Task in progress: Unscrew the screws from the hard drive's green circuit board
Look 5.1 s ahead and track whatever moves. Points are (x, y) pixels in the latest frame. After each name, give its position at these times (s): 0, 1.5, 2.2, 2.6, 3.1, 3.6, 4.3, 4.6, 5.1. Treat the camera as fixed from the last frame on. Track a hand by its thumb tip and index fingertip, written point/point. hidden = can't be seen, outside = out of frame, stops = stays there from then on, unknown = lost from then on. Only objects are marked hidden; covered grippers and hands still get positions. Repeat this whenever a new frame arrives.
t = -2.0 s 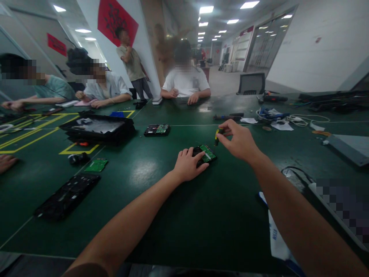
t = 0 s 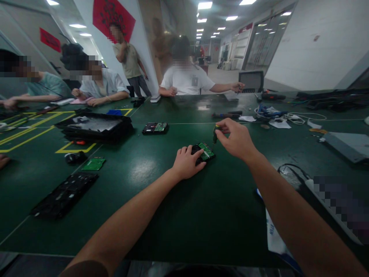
right hand: (216, 131)/(216, 127) (217, 130)/(218, 126) (217, 131)/(217, 126) (216, 132)/(214, 126) (216, 131)/(216, 127) (215, 131)/(217, 128) (218, 125)/(212, 131) (213, 129)/(210, 132) (214, 129)/(209, 133)

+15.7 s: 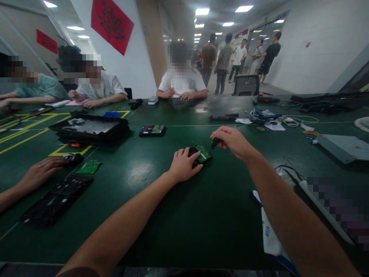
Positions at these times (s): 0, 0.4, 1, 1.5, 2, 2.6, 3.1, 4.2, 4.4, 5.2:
right hand: (212, 132)/(213, 137) (211, 129)/(206, 133) (212, 130)/(208, 136) (210, 133)/(211, 138) (211, 130)/(207, 136) (210, 131)/(209, 138) (211, 131)/(209, 138) (211, 129)/(209, 138) (212, 130)/(209, 138) (211, 131)/(207, 134)

